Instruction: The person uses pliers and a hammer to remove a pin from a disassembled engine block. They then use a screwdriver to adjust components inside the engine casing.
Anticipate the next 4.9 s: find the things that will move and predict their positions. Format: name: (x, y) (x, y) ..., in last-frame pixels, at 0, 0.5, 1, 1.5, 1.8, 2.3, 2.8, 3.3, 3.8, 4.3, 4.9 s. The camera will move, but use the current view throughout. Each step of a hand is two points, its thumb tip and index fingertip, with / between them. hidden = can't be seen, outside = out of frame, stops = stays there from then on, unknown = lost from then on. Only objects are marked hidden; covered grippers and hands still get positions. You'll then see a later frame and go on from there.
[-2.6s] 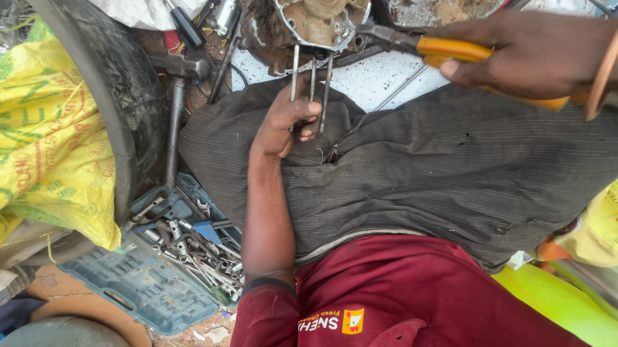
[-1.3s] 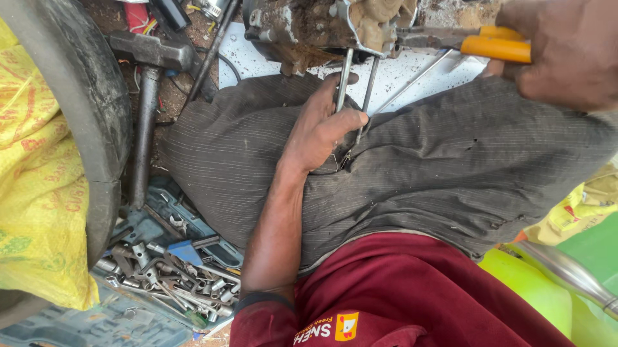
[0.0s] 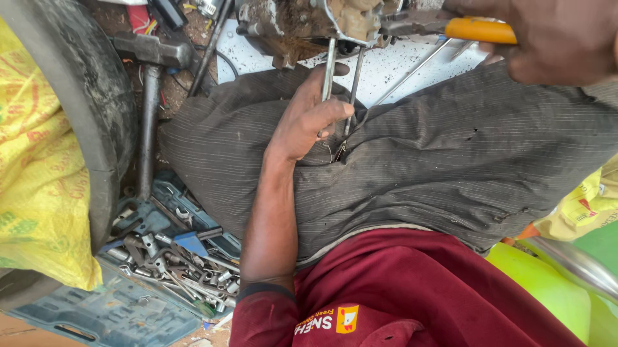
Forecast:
yellow-handled pliers: (475, 29) (459, 10) (463, 14) outside outside (493, 26) (483, 30) (481, 20) (491, 13) (508, 12) (521, 15)
engine block with long studs: (321, 15) (309, 17) (317, 18) (316, 14) (317, 16) (327, 16) (324, 9) (323, 7) (327, 6) (327, 6) outside
left hand: (347, 109)/(349, 70) (338, 99)/(344, 67) (346, 100)/(349, 66) (347, 100)/(351, 66) (345, 103)/(347, 67) (351, 110)/(353, 69) (340, 98)/(346, 67) (341, 102)/(346, 69) (351, 112)/(353, 74) (353, 110)/(360, 65) (355, 109)/(366, 70)
right hand: (472, 64)/(481, 27) (482, 67)/(480, 41) (483, 64)/(477, 38) (481, 66)/(473, 40) (485, 65)/(473, 39) (485, 62)/(466, 31) (465, 51)/(459, 25) (482, 50)/(476, 31) (494, 50)/(483, 30) (505, 53)/(490, 33) (522, 45)/(498, 21)

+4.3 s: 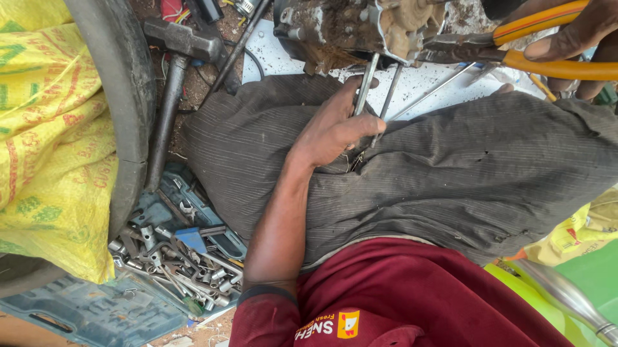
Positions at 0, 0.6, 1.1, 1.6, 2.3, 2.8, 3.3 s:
yellow-handled pliers: (521, 45) (532, 50) (517, 52) (498, 189) (577, 53) (516, 40) (517, 29)
engine block with long studs: (360, 23) (362, 17) (362, 26) (398, 24) (398, 24) (366, 10) (370, 10)
left hand: (378, 127)/(381, 82) (379, 126)/(387, 87) (383, 122)/(371, 86) (459, 167)/(486, 130) (366, 88)/(331, 58) (330, 91)/(334, 62) (338, 92)/(337, 60)
right hand: (517, 83)/(501, 63) (531, 77)/(509, 52) (535, 85)/(525, 53) (595, 200)/(519, 148) (617, 20)/outside (527, 43)/outside (563, 11)/outside

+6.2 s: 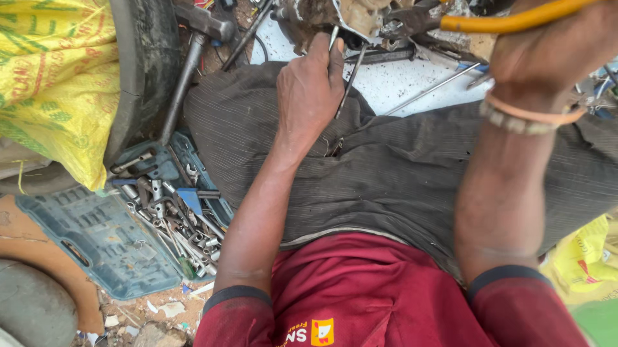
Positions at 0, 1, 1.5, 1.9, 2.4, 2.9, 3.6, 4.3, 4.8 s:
yellow-handled pliers: (475, 13) (467, 15) (474, 14) (478, 19) (475, 21) (472, 17) (491, 27) (480, 15) (481, 30)
engine block with long studs: (340, 14) (337, 14) (337, 16) (340, 18) (341, 21) (348, 18) (357, 7) (354, 15) (350, 14)
left hand: (341, 47)/(331, 61) (340, 51)/(330, 59) (345, 59)/(335, 65) (346, 58)/(335, 67) (346, 57)/(336, 67) (347, 60)/(335, 71) (349, 52)/(338, 64) (349, 59)/(338, 67) (345, 52)/(335, 62)
right hand: outside outside outside outside/(577, 11) outside/(565, 17) outside outside/(565, 24) outside (617, 12)/(552, 43)

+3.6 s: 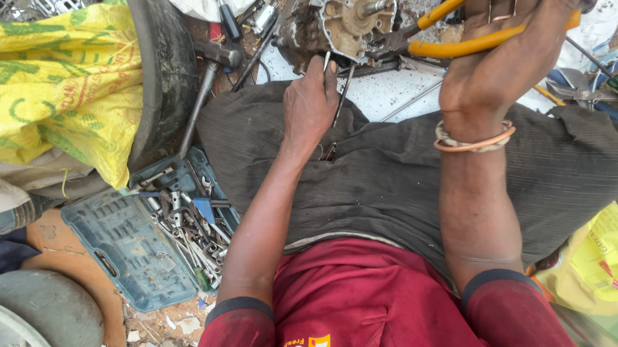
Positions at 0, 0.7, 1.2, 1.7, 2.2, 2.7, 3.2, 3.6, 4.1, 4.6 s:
yellow-handled pliers: (449, 33) (441, 24) (444, 36) (438, 33) (434, 35) (423, 36) (437, 44) (433, 42) (434, 38) (435, 34)
engine block with long studs: (336, 25) (333, 32) (331, 32) (329, 33) (331, 33) (331, 39) (330, 40) (327, 38) stops
right hand: (576, 3)/(514, 25) outside/(506, 5) (560, 12)/(509, 43) outside/(512, 23) (557, 2)/(501, 17) (510, 10)/outside (544, 8)/(514, 18) (540, 2)/(500, 22) unknown

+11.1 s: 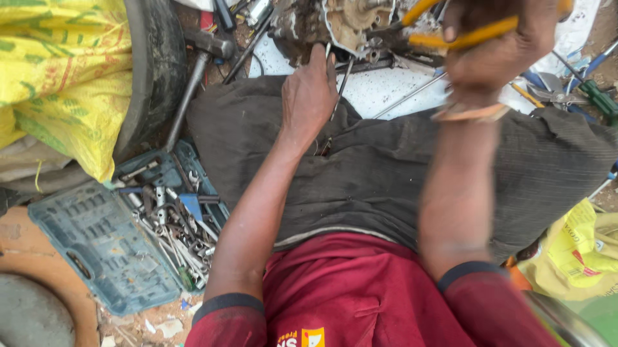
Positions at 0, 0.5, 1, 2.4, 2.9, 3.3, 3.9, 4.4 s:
yellow-handled pliers: (442, 24) (451, 30) (446, 8) hidden (448, 35) (447, 4) (453, 30) (452, 4)
engine block with long studs: (331, 22) (333, 16) (333, 13) (330, 18) (337, 6) stops
right hand: outside (555, 8)/outside outside unknown

